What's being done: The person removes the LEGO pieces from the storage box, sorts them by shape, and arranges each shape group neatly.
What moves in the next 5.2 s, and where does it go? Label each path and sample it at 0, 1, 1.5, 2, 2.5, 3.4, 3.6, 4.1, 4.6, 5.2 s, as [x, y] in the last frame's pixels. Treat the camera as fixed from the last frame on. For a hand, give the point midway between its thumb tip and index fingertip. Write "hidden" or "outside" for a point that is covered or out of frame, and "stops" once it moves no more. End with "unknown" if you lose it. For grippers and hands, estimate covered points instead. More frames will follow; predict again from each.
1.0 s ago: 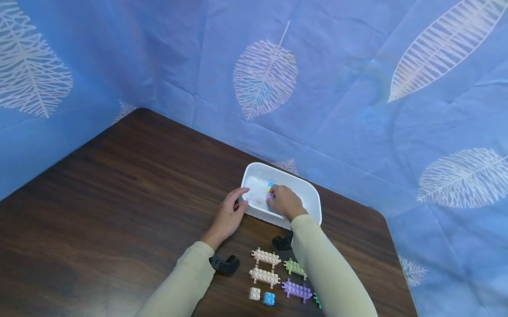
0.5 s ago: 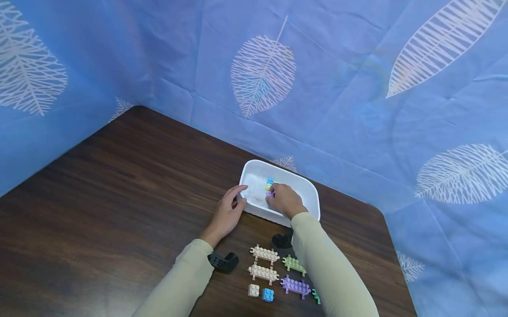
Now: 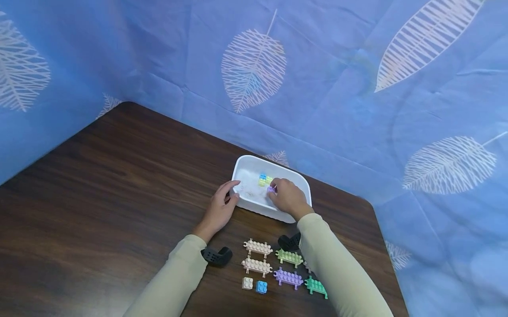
small purple square brick: [271, 189] [294, 220] [299, 266] [299, 300] stops
right hand: [275, 191] [298, 223] [304, 269] [304, 302] [302, 301] [309, 284] [310, 272] [308, 241] [300, 220] [286, 197]

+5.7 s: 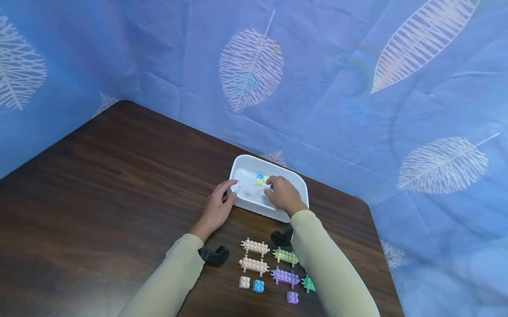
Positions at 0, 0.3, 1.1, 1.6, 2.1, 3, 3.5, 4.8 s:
small light green square brick: [260, 182] [260, 182] [257, 181] [257, 181] [256, 182] [255, 182] [265, 184] [286, 281]
right hand: [271, 188] [268, 186] [264, 182] [264, 182] [263, 182] [262, 183] [268, 185] [288, 281]

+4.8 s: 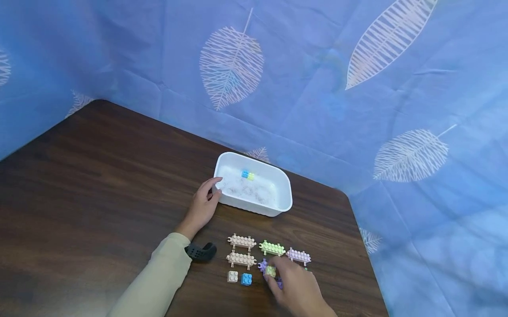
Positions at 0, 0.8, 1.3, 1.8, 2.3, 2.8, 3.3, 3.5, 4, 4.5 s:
small light green square brick: [271, 271] [264, 285] stops
right hand: [273, 272] [269, 288] [270, 280] [275, 255] [272, 223] [266, 197] [261, 185] [260, 183] [255, 178] [256, 177]

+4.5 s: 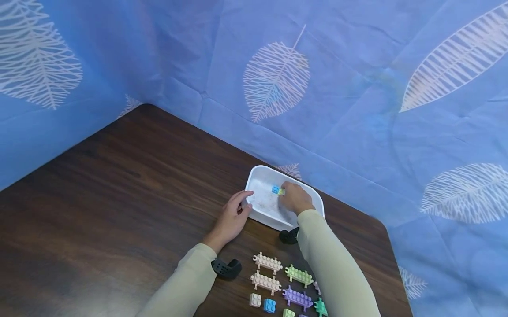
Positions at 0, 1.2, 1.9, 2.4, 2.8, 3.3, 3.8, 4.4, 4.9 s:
small light green square brick: [282, 192] [293, 196] [313, 207] [323, 234] [334, 271] [330, 313] outside stops
right hand: [288, 192] [298, 197] [315, 209] [328, 237] [338, 274] [335, 316] outside [338, 288] [326, 247]

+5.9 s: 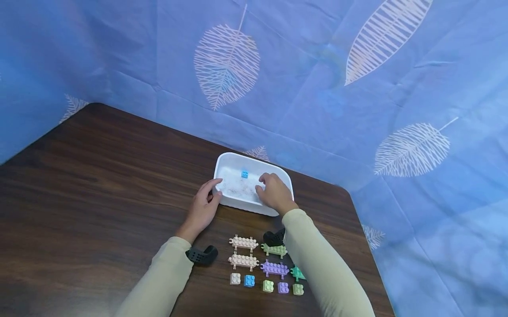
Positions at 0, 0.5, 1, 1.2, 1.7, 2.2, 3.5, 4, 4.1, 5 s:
small blue square brick: [245, 174] [245, 174] [244, 174] [244, 174] [244, 175] [249, 179] [287, 220] [306, 254] [308, 260] [312, 289]
right hand: [264, 184] [254, 176] [251, 174] [250, 175] [251, 176] [256, 178] [292, 221] [309, 256] [311, 261] [316, 291]

